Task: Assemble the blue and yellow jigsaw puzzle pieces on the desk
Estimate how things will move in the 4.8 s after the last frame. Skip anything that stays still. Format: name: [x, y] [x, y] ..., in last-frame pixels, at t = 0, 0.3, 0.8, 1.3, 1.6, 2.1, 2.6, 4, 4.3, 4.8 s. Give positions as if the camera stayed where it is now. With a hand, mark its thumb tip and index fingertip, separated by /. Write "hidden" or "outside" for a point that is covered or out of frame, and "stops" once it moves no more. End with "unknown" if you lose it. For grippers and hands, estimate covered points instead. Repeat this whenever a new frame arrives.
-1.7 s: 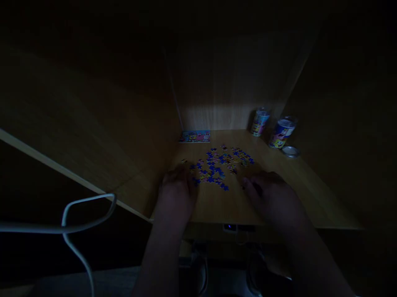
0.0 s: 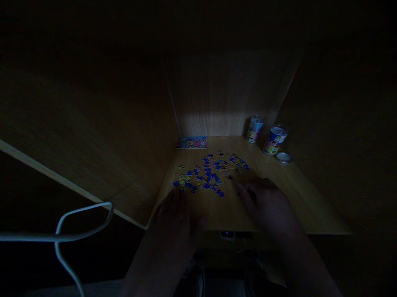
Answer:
left hand: [198, 217]/[186, 194] [192, 217]/[182, 195] [189, 213]/[186, 198] [192, 216]/[192, 196] [193, 215]/[190, 195] [221, 211]/[218, 190] [228, 202]/[221, 180] [214, 195]/[232, 184] [218, 194]/[235, 189] [225, 191]/[236, 189]
right hand: [240, 187]/[245, 197] [240, 187]/[245, 197] [240, 187]/[245, 198] [240, 187]/[245, 198] [241, 187]/[245, 197] [234, 193]/[229, 179] [239, 187]/[241, 176] [251, 187]/[243, 178] [247, 189]/[240, 189] [248, 190]/[240, 193]

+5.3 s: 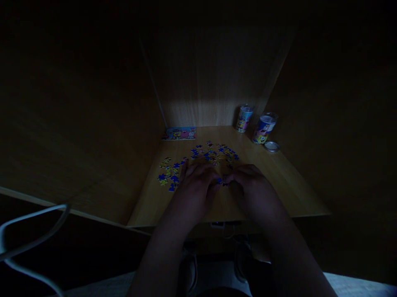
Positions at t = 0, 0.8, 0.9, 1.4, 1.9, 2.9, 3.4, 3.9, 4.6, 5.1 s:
left hand: [216, 186]/[221, 184] [220, 188]/[223, 186] [221, 188]/[224, 185] [208, 175]/[215, 176] [213, 183]/[220, 183] [216, 186]/[222, 182] [218, 188]/[222, 183] stops
right hand: [234, 181]/[226, 185] [233, 181]/[224, 185] [234, 181]/[225, 185] [240, 177]/[232, 178] [232, 179]/[226, 178] [227, 181]/[224, 181] [226, 182]/[224, 182] [226, 183]/[223, 184] [229, 179]/[224, 179] [234, 176]/[227, 176]

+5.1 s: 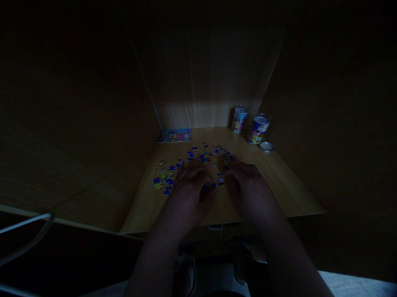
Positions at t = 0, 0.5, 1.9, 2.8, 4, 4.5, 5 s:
left hand: [213, 190]/[216, 187] [159, 181]/[167, 171] [208, 183]/[203, 167] [211, 188]/[203, 166] [204, 178]/[204, 161] [204, 190]/[211, 193] [213, 208]/[228, 202]
right hand: [230, 178]/[223, 178] [232, 178]/[225, 178] [229, 177]/[224, 179] [229, 178]/[224, 179] [229, 178]/[225, 179] [226, 187]/[213, 188] [229, 180]/[222, 173]

